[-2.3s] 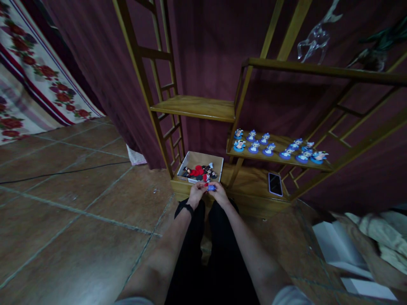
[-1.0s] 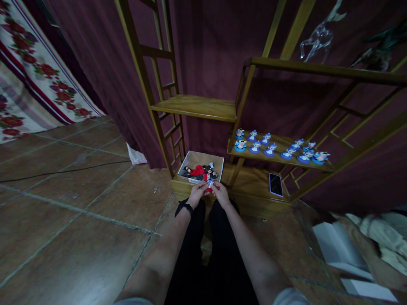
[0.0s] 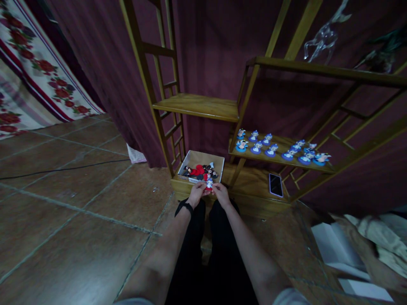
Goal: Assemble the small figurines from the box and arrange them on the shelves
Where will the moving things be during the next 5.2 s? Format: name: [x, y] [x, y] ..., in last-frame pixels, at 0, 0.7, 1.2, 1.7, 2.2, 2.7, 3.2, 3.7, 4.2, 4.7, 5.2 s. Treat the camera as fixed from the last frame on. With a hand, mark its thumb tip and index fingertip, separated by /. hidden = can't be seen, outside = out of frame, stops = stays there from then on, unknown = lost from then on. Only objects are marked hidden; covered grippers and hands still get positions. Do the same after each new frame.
left hand: [208, 184]/[207, 185] [212, 189]/[208, 186] [212, 190]/[208, 187] [212, 190]/[207, 187] [212, 189]/[208, 186] [212, 190]/[209, 187] [212, 190]/[209, 186] [212, 191]/[208, 187] [213, 191]/[208, 188] [212, 190]/[208, 187] [208, 185]/[206, 186]

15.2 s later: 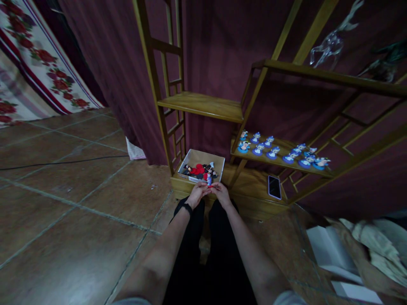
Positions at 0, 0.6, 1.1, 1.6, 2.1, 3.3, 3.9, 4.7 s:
left hand: [209, 187]/[206, 186] [210, 186]/[207, 186] [209, 187]/[207, 186] [208, 187]/[207, 186] [211, 188]/[207, 184] [213, 193]/[211, 185] [215, 193]/[214, 186] [212, 189]/[212, 186]

